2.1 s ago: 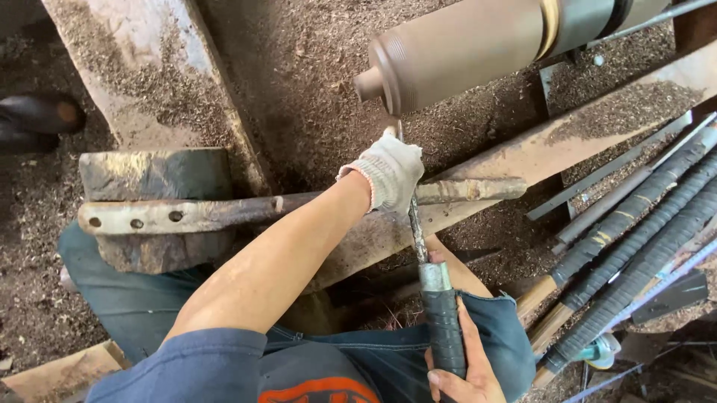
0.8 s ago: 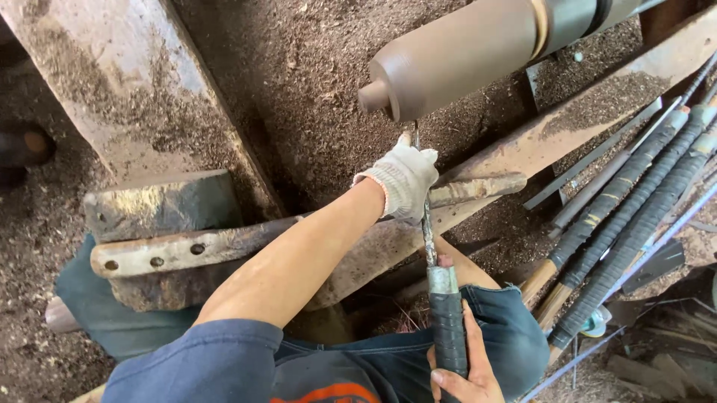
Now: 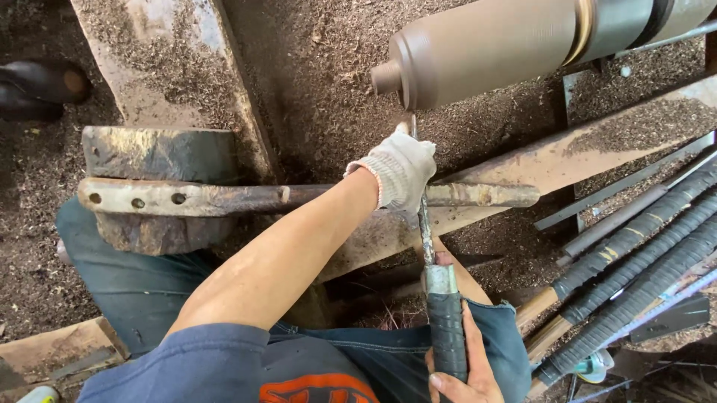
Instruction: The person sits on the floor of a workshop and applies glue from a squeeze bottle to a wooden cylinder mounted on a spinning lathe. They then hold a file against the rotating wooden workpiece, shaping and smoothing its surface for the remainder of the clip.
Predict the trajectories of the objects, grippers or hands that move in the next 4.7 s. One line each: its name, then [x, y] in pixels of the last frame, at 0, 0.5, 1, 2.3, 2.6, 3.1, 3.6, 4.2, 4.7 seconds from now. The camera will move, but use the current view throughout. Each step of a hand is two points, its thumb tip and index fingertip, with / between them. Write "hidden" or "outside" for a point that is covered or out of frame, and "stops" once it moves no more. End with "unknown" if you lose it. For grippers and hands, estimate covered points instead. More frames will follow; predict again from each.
long turning chisel with black taped handle: [430, 260] [433, 261] [431, 274] [418, 258] [425, 255] [436, 251] [436, 249] [417, 255] [428, 254]
wooden tool-rest bar with three holes: [303, 197] [303, 197] [295, 174] [258, 184] stops
left hand: [405, 205]/[406, 182] [408, 206]/[407, 182] [303, 205]/[262, 167] [403, 200]/[406, 178] [400, 201]/[404, 178] [408, 194]/[406, 174] [402, 199]/[402, 178] [404, 201]/[410, 182] [409, 201]/[411, 181]
right hand: [433, 376]/[460, 297] [438, 378]/[461, 299] [465, 390]/[464, 333] [408, 384]/[449, 313] [425, 377]/[461, 307] [448, 374]/[476, 297] [455, 374]/[478, 293] [398, 378]/[445, 305] [425, 378]/[461, 304]

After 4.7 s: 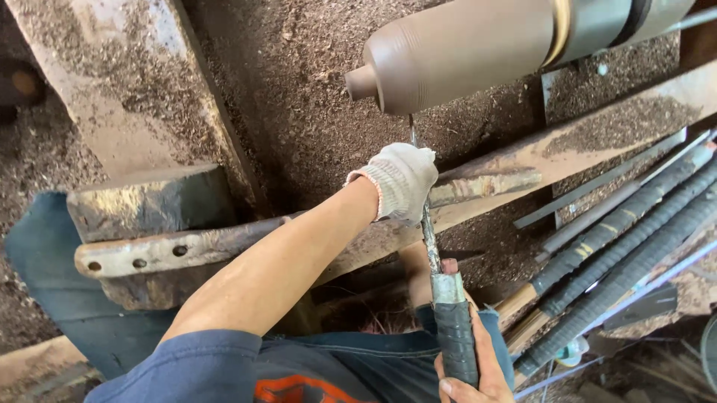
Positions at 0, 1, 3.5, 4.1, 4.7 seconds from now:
long turning chisel with black taped handle: [435, 262] [446, 253] [365, 290] [380, 274] [388, 272]
wooden tool-rest bar with three holes: [286, 224] [286, 224] [406, 213] [415, 210] [415, 210]
left hand: [411, 211]/[411, 190] [413, 216]/[410, 190] [382, 219]/[387, 197] [379, 218]/[392, 189] [384, 215]/[389, 195]
right hand: [444, 380]/[467, 303] [473, 376]/[483, 291] unknown

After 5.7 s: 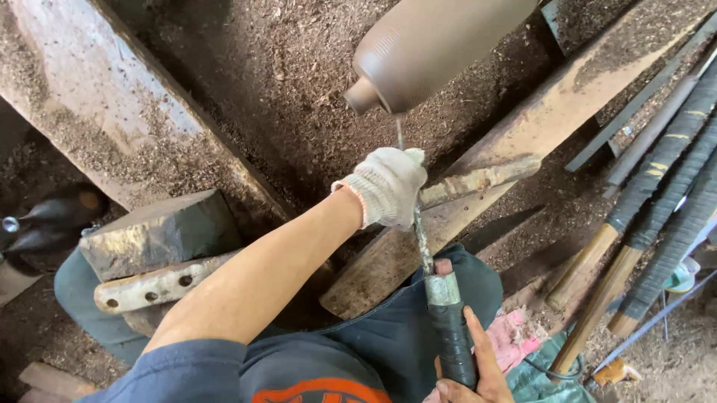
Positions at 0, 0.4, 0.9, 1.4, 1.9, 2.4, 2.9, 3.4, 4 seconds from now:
long turning chisel with black taped handle: [427, 263] [418, 266] [424, 263] [431, 257] [437, 250] [436, 257] [416, 266] [418, 264] [432, 259]
right hand: [440, 387]/[468, 311] [416, 390]/[456, 320] [433, 392]/[465, 318] [451, 385]/[475, 311] [465, 373]/[482, 299] [459, 384]/[481, 302] [411, 398]/[455, 325] [419, 396]/[457, 320] [453, 393]/[472, 309]

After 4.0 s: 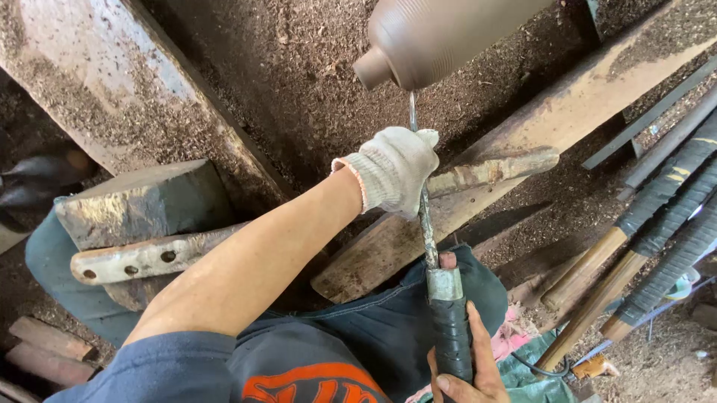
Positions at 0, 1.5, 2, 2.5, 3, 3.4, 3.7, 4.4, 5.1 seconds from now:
long turning chisel with black taped handle: [431, 252] [429, 251] [414, 256] [419, 248] [420, 246] [421, 244] [423, 242] [417, 252] [415, 251]
left hand: [406, 203]/[408, 181] [411, 188]/[415, 159] [396, 209]/[404, 180] [398, 203]/[402, 180] [399, 204]/[403, 175] [401, 205]/[401, 177] [400, 205]/[399, 177] [401, 204]/[408, 171] [401, 201]/[414, 160]
right hand: [438, 386]/[467, 305] [438, 383]/[468, 311] [396, 390]/[442, 315] [415, 381]/[449, 303] [422, 381]/[450, 299] [429, 376]/[451, 295] [432, 375]/[452, 293] [405, 394]/[446, 315] [395, 393]/[443, 316]

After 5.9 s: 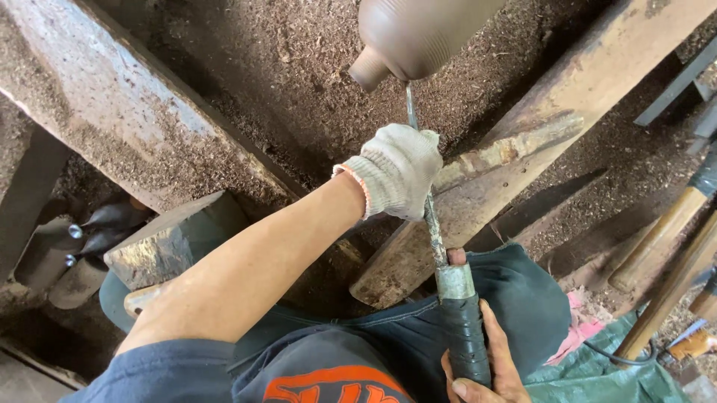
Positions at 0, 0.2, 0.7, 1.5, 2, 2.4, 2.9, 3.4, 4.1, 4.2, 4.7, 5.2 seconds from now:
long turning chisel with black taped handle: [438, 246] [439, 245] [443, 237] [480, 265] [461, 258] [454, 248] [454, 234] [455, 230] [457, 232] [457, 233] [458, 228] [466, 221]
left hand: [413, 198]/[415, 164] [412, 198]/[415, 163] [414, 199]/[411, 171] [433, 183]/[458, 154] [436, 194]/[452, 147] [427, 202]/[431, 171] [427, 197]/[426, 157] [427, 198]/[428, 170] [424, 196]/[425, 162] [426, 196]/[427, 162] [424, 192]/[430, 174] [434, 183]/[438, 169]
right hand: [454, 391]/[481, 304] [456, 389]/[479, 300] [472, 379]/[488, 289] [530, 360]/[508, 345] [509, 358]/[477, 371] [499, 335]/[470, 352] [506, 321]/[470, 342] [504, 316]/[483, 327] [514, 320]/[478, 346] [511, 322]/[476, 349] [512, 350]/[509, 315] [509, 379]/[524, 302]

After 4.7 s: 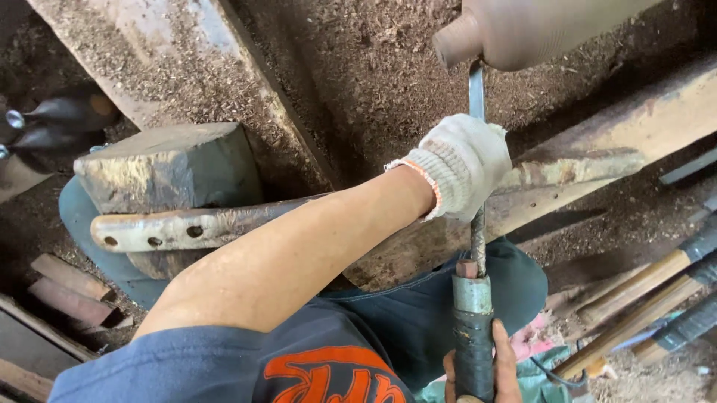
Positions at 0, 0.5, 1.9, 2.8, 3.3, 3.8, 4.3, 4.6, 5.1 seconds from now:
long turning chisel with black taped handle: [478, 235] [487, 230] [485, 235] [488, 239] [483, 248] [480, 254] [479, 243] [481, 239] [494, 244]
wooden tool-rest bar with three holes: [300, 205] [300, 205] [300, 205] [300, 205] [300, 205] [300, 205] [300, 205] [300, 205] [345, 197]
left hand: [462, 192]/[473, 174] [474, 186]/[483, 171] [468, 197]/[479, 171] [470, 198]/[481, 173] [468, 200]/[479, 174] [464, 204]/[480, 165] [465, 193]/[478, 158] [466, 194]/[478, 161] [473, 191]/[476, 165]
right hand: [493, 362]/[495, 327] [482, 387]/[511, 317] [488, 370]/[499, 337] [469, 402]/[508, 334] outside/[490, 353] outside/[481, 360] [443, 402]/[487, 341] [455, 397]/[493, 335] [484, 394]/[508, 330]

